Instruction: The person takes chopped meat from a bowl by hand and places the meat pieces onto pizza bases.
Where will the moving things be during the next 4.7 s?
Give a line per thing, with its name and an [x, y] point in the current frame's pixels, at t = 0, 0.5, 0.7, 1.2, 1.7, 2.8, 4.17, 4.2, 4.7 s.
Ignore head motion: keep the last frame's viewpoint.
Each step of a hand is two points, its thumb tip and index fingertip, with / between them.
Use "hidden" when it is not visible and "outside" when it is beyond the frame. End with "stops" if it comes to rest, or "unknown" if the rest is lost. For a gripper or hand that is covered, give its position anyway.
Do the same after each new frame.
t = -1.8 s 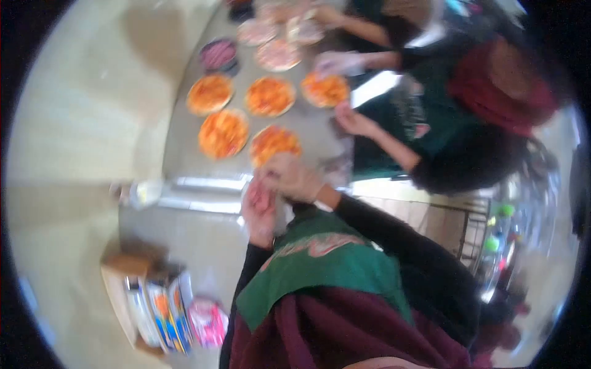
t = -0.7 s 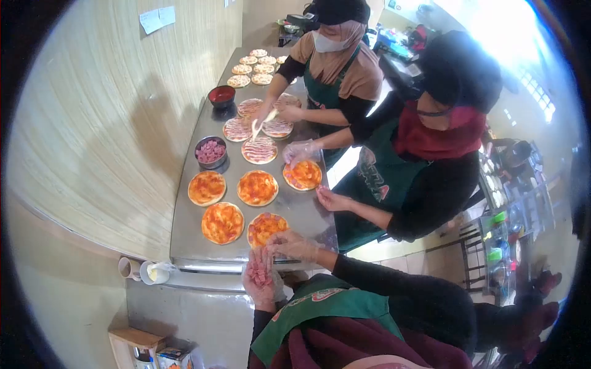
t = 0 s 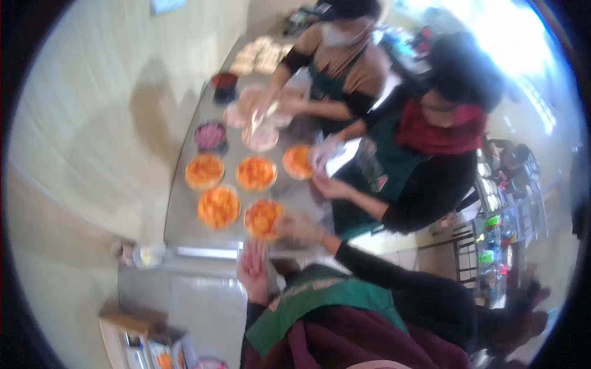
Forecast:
handful of chopped pink meat: [253, 266] [247, 274] [249, 270] [251, 263] [252, 254] [249, 263] [250, 276] [250, 275] [262, 283]
left hand: [243, 255]/[248, 240] [236, 266]/[240, 252] [237, 262]/[243, 248] [240, 254]/[247, 242] [240, 246]/[248, 233] [238, 252]/[245, 239] [241, 266]/[246, 251] [241, 266]/[246, 251] [253, 274]/[260, 259]
right hand: [277, 226]/[278, 227] [283, 204]/[285, 206] [284, 204]/[287, 206] [282, 209]/[288, 209] [261, 236]/[258, 231] [288, 215]/[292, 216] [307, 227]/[308, 228] [307, 227]/[308, 229] [300, 246]/[300, 244]

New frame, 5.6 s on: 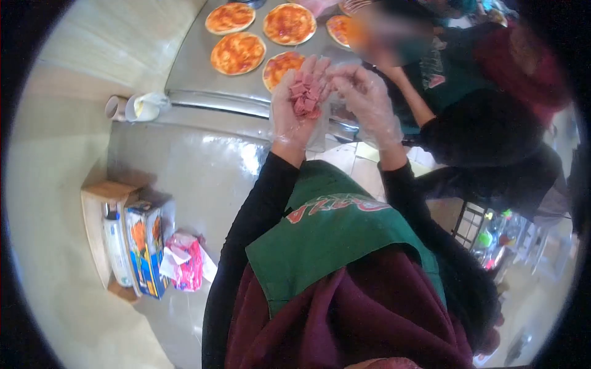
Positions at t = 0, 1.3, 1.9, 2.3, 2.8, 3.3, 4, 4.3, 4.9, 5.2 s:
handful of chopped pink meat: [306, 96] [286, 96] [289, 88] [273, 87] [247, 107] [267, 98] [273, 97] [269, 102] [245, 109] [244, 115]
left hand: [292, 72]/[312, 60] [275, 78]/[290, 70] [280, 67]/[290, 68] [264, 71]/[276, 63] [238, 92]/[248, 81] [256, 80]/[269, 70] [258, 84]/[272, 66] [262, 86]/[270, 75] [233, 94]/[242, 79] [231, 98]/[240, 85]
right hand: [337, 84]/[332, 78] [288, 77]/[285, 70] [290, 64]/[290, 62] [318, 50]/[317, 52] [311, 78]/[314, 77] [299, 74]/[297, 70] [284, 82]/[283, 76] [280, 87]/[280, 83] [302, 74]/[302, 75] [299, 87]/[302, 86]

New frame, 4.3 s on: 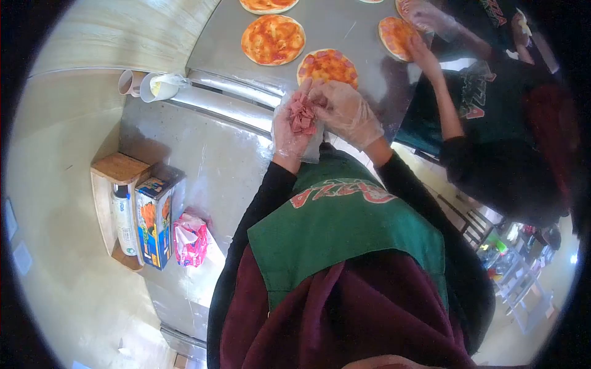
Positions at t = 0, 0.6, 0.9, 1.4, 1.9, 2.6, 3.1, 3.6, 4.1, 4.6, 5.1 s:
handful of chopped pink meat: [301, 115] [273, 118] [271, 124] [291, 115] [290, 112] [284, 114] [273, 115] [283, 112] [284, 111] [274, 113] [267, 114]
left hand: [296, 97]/[308, 82] [262, 100]/[274, 81] [259, 104]/[271, 86] [282, 96]/[296, 81] [285, 94]/[296, 77] [273, 97]/[287, 79] [259, 99]/[273, 81] [277, 98]/[287, 78] [273, 95]/[287, 76] [260, 96]/[274, 77] [254, 98]/[267, 80]
right hand: [317, 106]/[318, 100] [343, 87]/[343, 86] [337, 99]/[340, 96] [323, 102]/[323, 95] [308, 110]/[306, 100] [313, 89]/[312, 88] [322, 95]/[328, 91] [299, 104]/[299, 94] [304, 100]/[296, 93] [310, 88]/[310, 83] [311, 83]/[316, 83]

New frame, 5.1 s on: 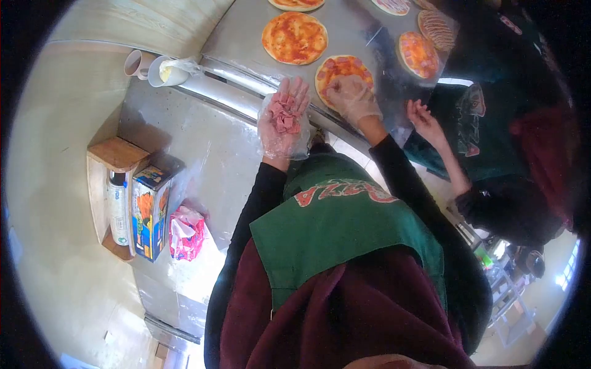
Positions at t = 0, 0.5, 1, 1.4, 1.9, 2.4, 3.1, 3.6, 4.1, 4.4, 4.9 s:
handful of chopped pink meat: [284, 115] [291, 114] [305, 113] [291, 112] [294, 116] [310, 113] [308, 112] [303, 108] [287, 109] stops
left hand: [274, 97]/[288, 79] [282, 96]/[296, 79] [298, 93]/[311, 78] [282, 92]/[296, 74] [285, 97]/[299, 79] [306, 94]/[314, 84] [300, 87]/[317, 77] [295, 85]/[310, 73] [277, 86]/[291, 72] [275, 88]/[290, 73] unknown
right hand: [331, 89]/[335, 89] [335, 82]/[339, 75] [321, 103]/[320, 94] [342, 82]/[342, 81] [337, 78]/[338, 73] [322, 95]/[320, 88] [317, 101]/[317, 94] [342, 80]/[339, 78] [343, 75]/[341, 71] stops

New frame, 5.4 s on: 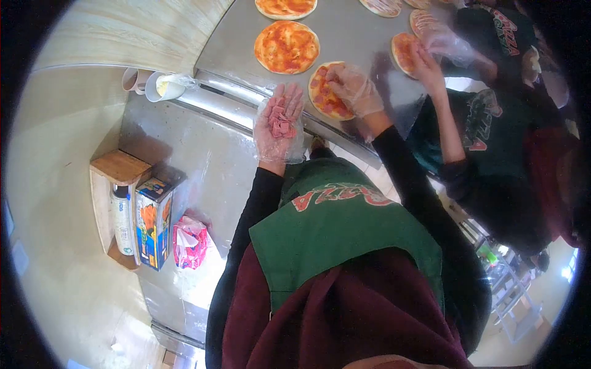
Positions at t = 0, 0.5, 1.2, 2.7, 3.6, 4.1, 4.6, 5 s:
handful of chopped pink meat: [280, 120] [280, 121] [309, 114] [313, 121] [321, 119] [313, 119] [320, 117] [321, 116]
right hand: [334, 83]/[333, 78] [346, 73]/[347, 71] [349, 79]/[347, 74] [357, 71]/[360, 73] [347, 90]/[343, 86] [362, 84]/[366, 81] [339, 100]/[335, 95] [335, 104]/[336, 97]

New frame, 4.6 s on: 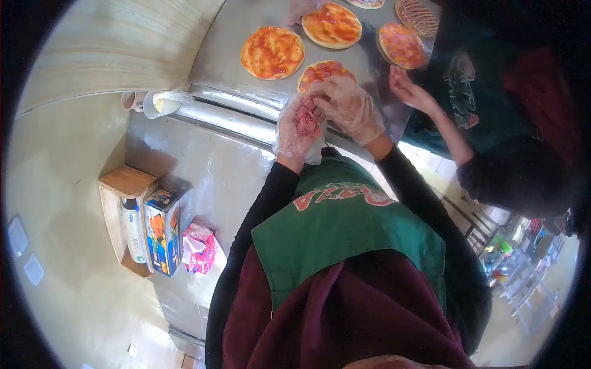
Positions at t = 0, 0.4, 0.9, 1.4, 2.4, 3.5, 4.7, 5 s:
handful of chopped pink meat: [307, 118] [309, 117] [306, 118] [295, 116] [300, 121] [295, 122] [288, 118] [296, 118]
left hand: [294, 99]/[312, 93] [298, 94]/[312, 86] [298, 94]/[314, 83] [282, 92]/[301, 77] [288, 94]/[307, 79] [282, 97]/[300, 82] [273, 95]/[291, 79] [279, 96]/[299, 82]
right hand: [321, 99]/[317, 95] [318, 104]/[319, 96] [316, 106]/[316, 101] [333, 86]/[330, 83] [351, 91]/[352, 83] [349, 95]/[351, 88] [336, 88]/[337, 86] [316, 101]/[314, 93]

